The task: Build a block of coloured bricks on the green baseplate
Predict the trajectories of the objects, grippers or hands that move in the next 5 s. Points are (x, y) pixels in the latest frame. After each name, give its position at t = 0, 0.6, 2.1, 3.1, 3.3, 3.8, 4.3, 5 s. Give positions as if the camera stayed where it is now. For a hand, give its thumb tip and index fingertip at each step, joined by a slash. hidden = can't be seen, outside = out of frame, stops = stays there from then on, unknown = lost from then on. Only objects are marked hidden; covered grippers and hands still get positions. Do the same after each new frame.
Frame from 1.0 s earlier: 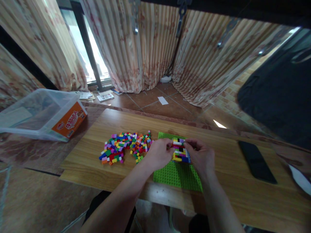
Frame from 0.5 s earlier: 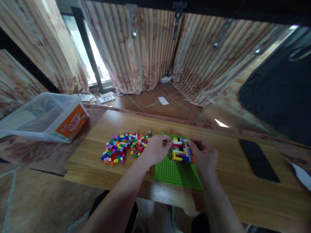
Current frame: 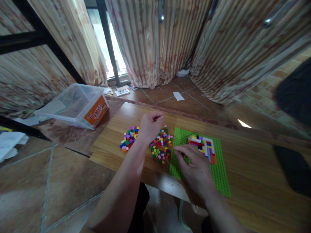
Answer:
left hand: (163, 117)/(165, 116) (164, 119)/(167, 118) (184, 136)/(186, 137) (189, 144)/(193, 146) (191, 146)/(194, 144) (191, 146)/(193, 144) (193, 144)/(194, 142) (170, 123)/(172, 124)
right hand: (178, 152)/(172, 151) (160, 153)/(157, 149) (209, 140)/(205, 140) (206, 138)/(206, 137) (206, 137)/(206, 135) (208, 137)/(207, 136) (222, 138)/(218, 137) (164, 162)/(159, 160)

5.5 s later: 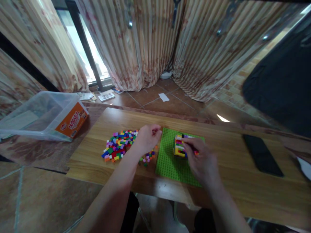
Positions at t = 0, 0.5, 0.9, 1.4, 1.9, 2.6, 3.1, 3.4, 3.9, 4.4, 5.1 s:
left hand: (160, 132)/(163, 134) (174, 143)/(176, 142) (175, 144)/(179, 143) (175, 145)/(180, 146) (175, 145)/(178, 142) (159, 128)/(160, 124) (153, 126)/(155, 122) (155, 127)/(157, 124) (158, 131)/(161, 131) (160, 132)/(162, 131) (158, 133)/(161, 134)
right hand: (185, 144)/(180, 142) (195, 140)/(192, 139) (191, 138)/(191, 137) (190, 140)/(192, 135) (198, 138)/(201, 134) (201, 139)/(197, 136) (154, 159)/(149, 159) (153, 157)/(148, 159) (199, 141)/(196, 138) (197, 141)/(197, 129) (197, 138)/(201, 130)

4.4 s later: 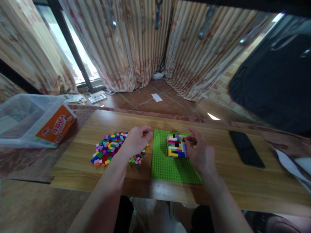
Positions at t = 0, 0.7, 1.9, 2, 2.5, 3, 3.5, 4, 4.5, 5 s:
left hand: (151, 133)/(154, 132) (150, 134)/(153, 135) (147, 133)/(151, 133) (144, 130)/(147, 128) (142, 129)/(145, 129) (141, 130)/(144, 128) (142, 130)/(145, 130) stops
right hand: (187, 140)/(187, 128) (188, 138)/(191, 129) (188, 135)/(187, 134) (191, 134)/(189, 133) (149, 150)/(146, 149) (148, 150)/(145, 148) (178, 139)/(174, 137) (188, 138)/(186, 138) stops

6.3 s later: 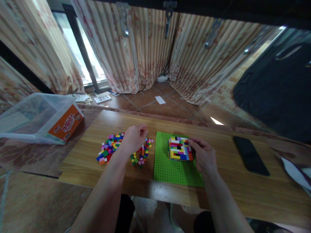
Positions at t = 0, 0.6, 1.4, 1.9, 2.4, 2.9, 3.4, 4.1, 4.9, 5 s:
small green brick: hidden hidden hidden (126, 141) (164, 135) (175, 138) (200, 135) (189, 138) hidden hidden
small pink brick: hidden hidden hidden (125, 137) (162, 133) (173, 137) (166, 134) (170, 138) stops
left hand: (147, 132)/(149, 132) (116, 114)/(118, 112) (83, 113)/(86, 111) (111, 116)/(112, 116) (164, 138)/(165, 137) (174, 141)/(174, 144) (168, 137)/(166, 141) (170, 141)/(170, 145) stops
right hand: (189, 140)/(189, 140) (154, 155)/(150, 152) (124, 148)/(116, 144) (129, 143)/(126, 139) (166, 136)/(165, 135) (175, 140)/(171, 138) (201, 136)/(196, 135) (191, 140)/(186, 139) (189, 141)/(184, 139) (189, 141)/(183, 139)

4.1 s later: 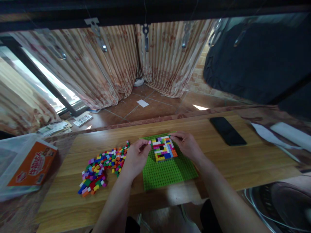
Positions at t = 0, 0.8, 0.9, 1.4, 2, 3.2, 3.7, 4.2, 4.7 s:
small pink brick: (150, 142) (151, 143) (150, 142) (152, 140) (156, 141) hidden hidden hidden hidden
left hand: (151, 146)/(152, 150) (152, 146)/(152, 148) (152, 145)/(152, 148) (153, 144)/(155, 144) (156, 146)/(159, 146) (148, 144)/(151, 143) (148, 144)/(151, 145) (150, 145)/(153, 147) (151, 145)/(153, 143)
right hand: (171, 137)/(167, 137) (170, 138)/(165, 138) (170, 138)/(165, 138) (165, 138)/(159, 136) (157, 142)/(154, 145) (170, 140)/(170, 140) (171, 138)/(170, 139) (170, 138)/(170, 138) (170, 136)/(171, 137)

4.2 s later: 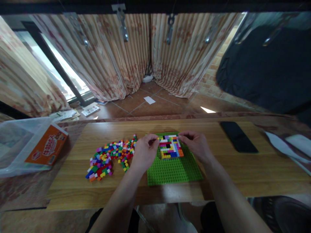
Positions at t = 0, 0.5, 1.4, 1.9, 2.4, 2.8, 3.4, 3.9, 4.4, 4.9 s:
small yellow brick: (158, 138) (158, 137) (164, 140) (157, 136) (157, 136) (157, 136) (158, 137) (161, 138) (163, 138) (171, 137)
left hand: (158, 141)/(161, 143) (159, 140)/(161, 139) (166, 142)/(167, 143) (158, 138)/(158, 139) (158, 139)/(159, 139) (158, 139)/(159, 139) (158, 140)/(160, 140) (160, 142)/(163, 141) (163, 145)/(165, 137) (163, 142)/(164, 139)
right hand: (178, 136)/(178, 136) (179, 134)/(179, 135) (168, 143)/(163, 143) (182, 140)/(181, 139) (174, 142)/(173, 141) (173, 140)/(173, 140) (171, 141)/(176, 140) (172, 138)/(171, 136) (167, 142)/(163, 142) (175, 138)/(172, 139)

